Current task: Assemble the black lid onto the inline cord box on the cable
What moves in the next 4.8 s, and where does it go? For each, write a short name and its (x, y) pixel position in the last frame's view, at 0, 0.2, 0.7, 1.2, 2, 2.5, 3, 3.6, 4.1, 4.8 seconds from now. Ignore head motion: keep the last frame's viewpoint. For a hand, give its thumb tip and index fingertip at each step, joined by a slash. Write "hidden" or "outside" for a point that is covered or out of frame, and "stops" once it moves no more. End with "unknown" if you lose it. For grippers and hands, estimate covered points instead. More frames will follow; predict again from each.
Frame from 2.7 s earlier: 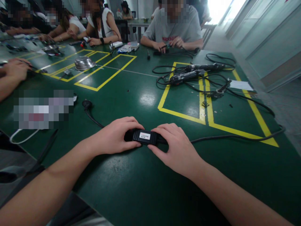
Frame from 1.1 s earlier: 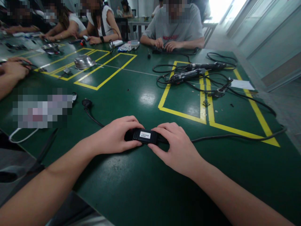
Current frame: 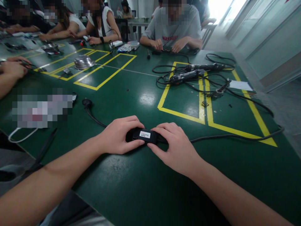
black plastic lid with white label: (145, 136) (145, 135) (145, 135) (139, 117) (137, 116) (137, 116) (137, 116) (145, 134) (145, 135) (137, 117)
left hand: (143, 142)/(144, 132) (144, 142)/(144, 132) (144, 141)/(144, 132) (140, 122)/(137, 118) (135, 134)/(133, 135) (131, 132)/(132, 135) (134, 126)/(138, 126) (140, 138)/(147, 127) (140, 139)/(148, 130) (134, 121)/(131, 119)
right hand: (151, 142)/(149, 133) (150, 142)/(149, 134) (151, 142)/(149, 134) (154, 140)/(156, 130) (157, 137)/(158, 140) (161, 136)/(160, 142) (160, 136)/(160, 142) (153, 143)/(153, 125) (152, 141)/(152, 134) (157, 139)/(156, 138)

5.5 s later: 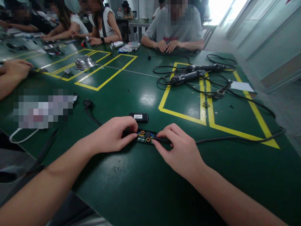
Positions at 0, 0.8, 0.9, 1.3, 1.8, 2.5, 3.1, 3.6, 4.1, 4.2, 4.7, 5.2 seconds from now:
black plastic lid with white label: (139, 117) (139, 117) (139, 117) (138, 119) (145, 134) (145, 135) (138, 120) (137, 119) (137, 119) (137, 119) (137, 119) (145, 136)
left hand: (135, 134)/(134, 135) (133, 132)/(132, 137) (134, 133)/(133, 136) (136, 123)/(139, 115) (140, 139)/(148, 130) (142, 140)/(148, 131) (134, 123)/(137, 118) (135, 135)/(134, 136) (134, 133)/(132, 137) (135, 133)/(133, 137) (135, 123)/(138, 114) (142, 141)/(149, 131)
right hand: (157, 139)/(156, 140) (160, 137)/(158, 143) (160, 137)/(158, 143) (161, 137)/(155, 135) (152, 143)/(152, 129) (152, 141)/(152, 134) (156, 139)/(155, 139) (156, 138)/(155, 141) (159, 137)/(159, 143) (159, 137)/(159, 143) (160, 140)/(157, 132) (152, 142)/(152, 132)

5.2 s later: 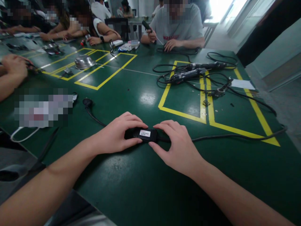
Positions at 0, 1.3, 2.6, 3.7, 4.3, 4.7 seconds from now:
black plastic lid with white label: (145, 134) (138, 118) (140, 118) (145, 135) (145, 136) (145, 127)
left hand: (142, 140)/(149, 129) (135, 122)/(134, 120) (133, 133)/(131, 138) (139, 139)/(146, 130) (141, 141)/(146, 131) (140, 129)/(141, 121)
right hand: (153, 141)/(152, 130) (158, 138)/(157, 135) (161, 136)/(160, 142) (155, 143)/(153, 132) (154, 142)/(152, 135) (153, 141)/(153, 127)

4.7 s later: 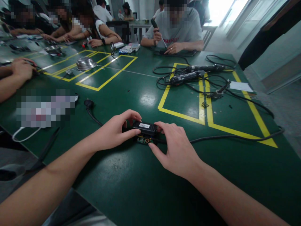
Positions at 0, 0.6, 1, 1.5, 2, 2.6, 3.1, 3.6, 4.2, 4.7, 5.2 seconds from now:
black plastic lid with white label: (144, 127) (138, 117) (138, 118) (138, 118) (138, 118) (144, 131) (145, 136) (145, 135) (136, 116) stops
left hand: (140, 130)/(141, 122) (137, 130)/(133, 128) (137, 137)/(134, 137) (134, 135)/(131, 137) (136, 131)/(136, 133) (141, 135)/(147, 124) (141, 141)/(149, 132) (143, 141)/(149, 131) (132, 120)/(131, 119) (135, 135)/(133, 138) (133, 134)/(132, 138)
right hand: (153, 141)/(153, 127) (157, 140)/(154, 140) (156, 139)/(156, 141) (160, 138)/(159, 143) (161, 137)/(160, 144) (158, 141)/(156, 125) (152, 140)/(151, 134) (152, 141)/(152, 132) (158, 138)/(155, 140) (157, 139)/(156, 142) (161, 138)/(159, 142)

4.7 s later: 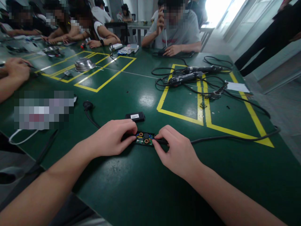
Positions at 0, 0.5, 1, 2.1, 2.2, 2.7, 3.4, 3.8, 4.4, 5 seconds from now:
black plastic lid with white label: (135, 117) (135, 117) (136, 118) (145, 137) (145, 138) (145, 137) (145, 138) (141, 126) (133, 116) (133, 116)
left hand: (134, 137)/(132, 139) (132, 136)/(131, 139) (132, 133)/(131, 137) (139, 142)/(149, 135) (140, 143)/(149, 135) (141, 143)/(148, 136) (143, 143)/(149, 136) (139, 131)/(140, 122) (135, 135)/(131, 135) (135, 134)/(133, 137)
right hand: (156, 139)/(155, 143) (160, 139)/(158, 143) (160, 139)/(158, 144) (153, 144)/(152, 137) (152, 143)/(152, 136) (151, 143)/(151, 137) (152, 144)/(152, 137) (153, 142)/(153, 133) (156, 140)/(154, 142) (159, 138)/(157, 143)

